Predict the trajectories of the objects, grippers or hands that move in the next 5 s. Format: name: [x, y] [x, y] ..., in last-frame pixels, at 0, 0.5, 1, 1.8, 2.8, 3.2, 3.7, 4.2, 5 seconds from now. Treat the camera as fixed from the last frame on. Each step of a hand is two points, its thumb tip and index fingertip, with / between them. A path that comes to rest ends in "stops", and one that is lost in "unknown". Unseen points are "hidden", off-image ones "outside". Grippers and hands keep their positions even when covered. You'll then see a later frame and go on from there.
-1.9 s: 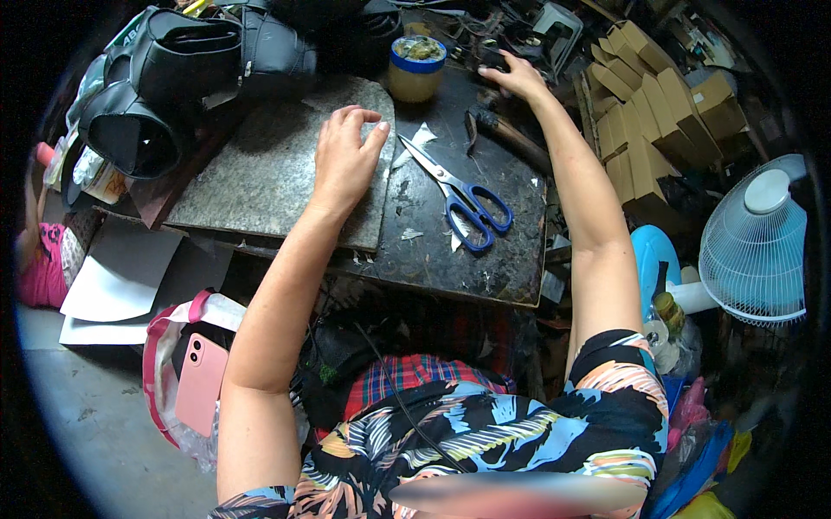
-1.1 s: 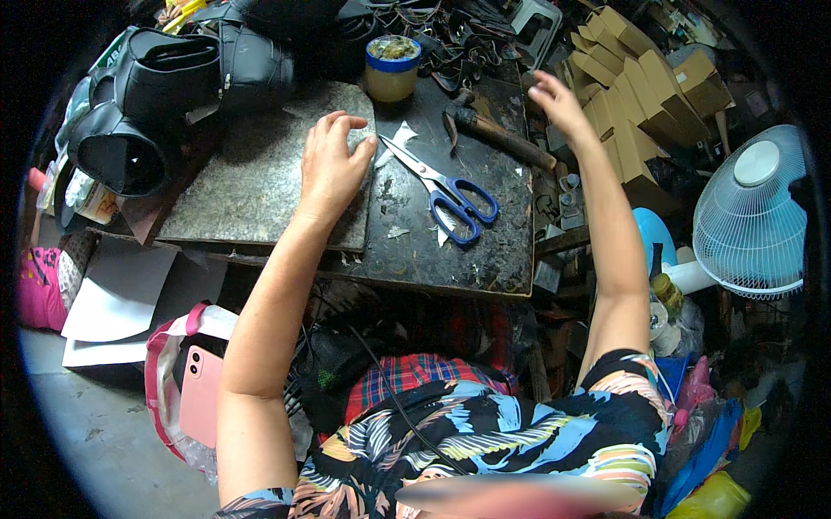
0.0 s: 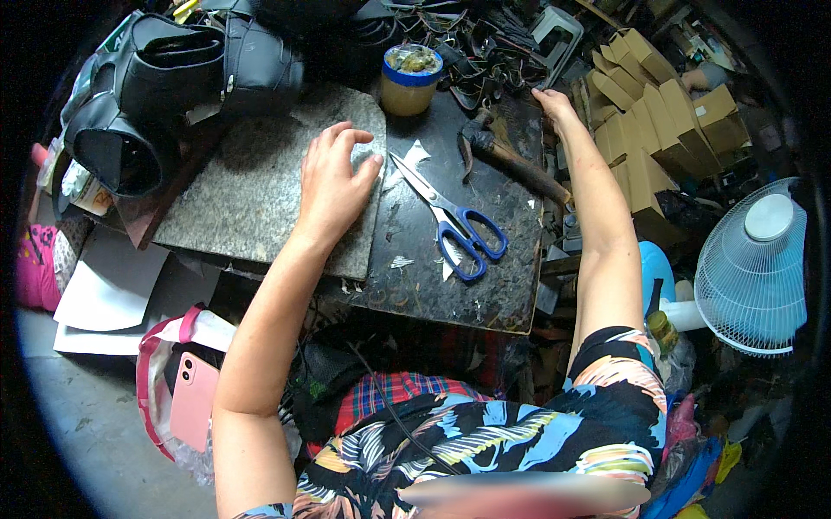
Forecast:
blue-handled scissors: [449, 215] [449, 215] [449, 215] [383, 220] [391, 217] stops
long white scrap: [410, 160] [410, 160] [410, 160] [410, 160] [410, 160] [410, 160] [410, 160] [450, 177] hidden
small triangular white scrap: [449, 262] [449, 262] [449, 262] [449, 262] [449, 262] [445, 252] [437, 303] [437, 303] hidden
left hand: [374, 158]/[363, 137] [374, 160]/[364, 139] [360, 136]/[343, 114] [392, 167]/[385, 143] [374, 159]/[366, 139] [385, 161]/[374, 141] [416, 179]/[401, 144] [404, 174]/[373, 178] [401, 163]/[383, 147]
right hand: [528, 87]/[532, 92] [482, 49]/[480, 38] [470, 208]/[472, 177] [392, 266]/[389, 205] [446, 247]/[455, 196] [449, 267]/[452, 215] [480, 298]/[461, 276] [427, 228]/[424, 206] [435, 318]/[441, 246]

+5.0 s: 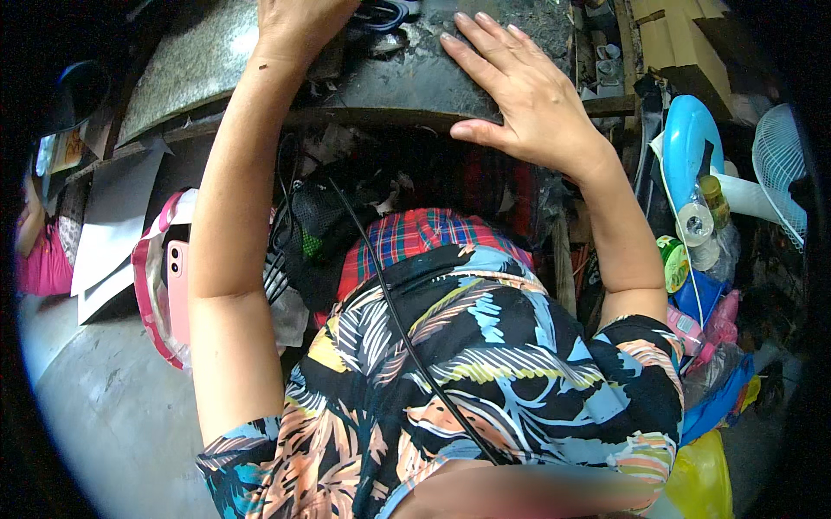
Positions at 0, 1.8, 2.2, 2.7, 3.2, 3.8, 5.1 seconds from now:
right hand: [450, 126]/[447, 35] [472, 135]/[487, 43] [502, 194]/[491, 120] [461, 101]/[463, 31] [472, 59]/[462, 5] outside unknown

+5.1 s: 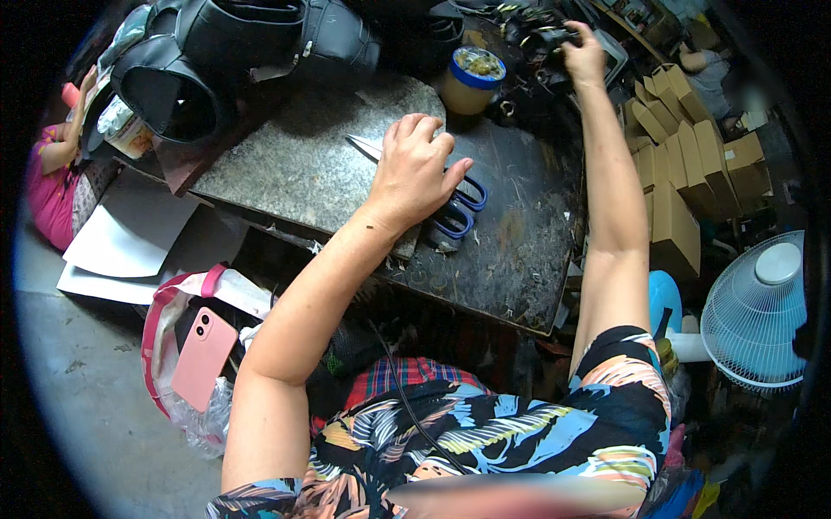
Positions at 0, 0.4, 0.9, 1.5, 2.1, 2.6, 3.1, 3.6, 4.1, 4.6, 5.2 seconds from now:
blue-handled scissors: [444, 201] [444, 201] [441, 188] [362, 153] [340, 161] [340, 161] [340, 161] [340, 161] [369, 110] [506, 258] [507, 273]
bunch of black buckled straps: [539, 58] [595, 118] [530, 190] [483, 206] [508, 211] [503, 168] [503, 133] [514, 194] stops
black leather piece with metal ring: hidden hidden hidden hidden hidden [443, 207] [434, 191] [434, 188] [432, 183] [409, 189] [370, 188]
left hand: [465, 164]/[445, 149] [457, 153]/[440, 140] [445, 145]/[432, 132] [361, 108]/[350, 109] [465, 269]/[482, 188] [453, 220]/[454, 195] [429, 207]/[434, 179] [438, 208]/[426, 164] [426, 199]/[423, 158] [412, 209]/[409, 170] [382, 212]/[365, 175]
right hand: [561, 41]/[564, 22] [629, 127]/[640, 100] [586, 169]/[606, 150] [511, 194]/[516, 159] [488, 281]/[539, 190] [508, 221]/[514, 183] [519, 177]/[538, 132] [461, 178]/[465, 162] [389, 119]/[397, 106] [527, 254]/[504, 274] [528, 284]/[506, 284]

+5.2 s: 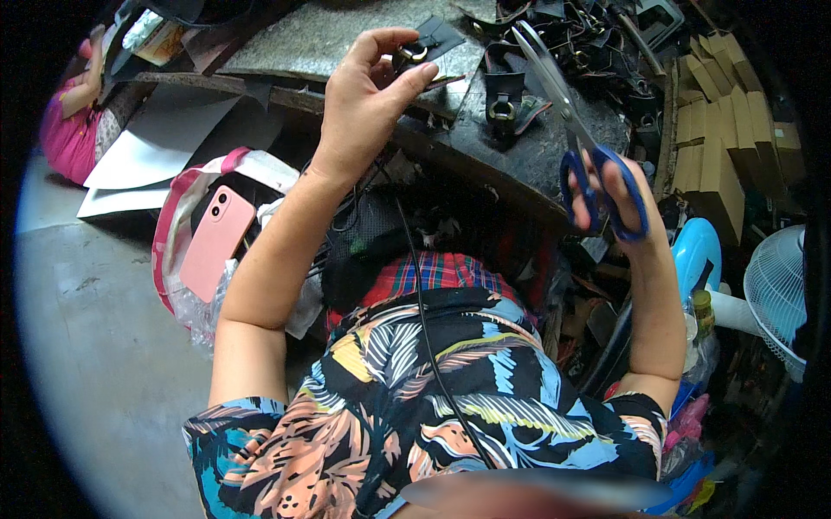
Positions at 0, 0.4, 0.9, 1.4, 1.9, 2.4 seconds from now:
blue-handled scissors: [582, 140] [551, 195] [599, 182] [638, 128] [512, 222] [512, 185]
black leather piece with metal ring: [423, 49] [458, 68] [500, 120] [543, 138] [427, 43] [406, 62]
left hand: [436, 73]/[419, 39] [462, 92]/[449, 59] [502, 148]/[495, 99] [529, 148]/[529, 125] [399, 46]/[403, 30] [385, 46]/[378, 28]
right hand: [603, 165]/[569, 180] [542, 255]/[555, 224] [580, 209]/[581, 208] [575, 149]/[591, 129] [555, 254]/[502, 256] [522, 209]/[505, 222]

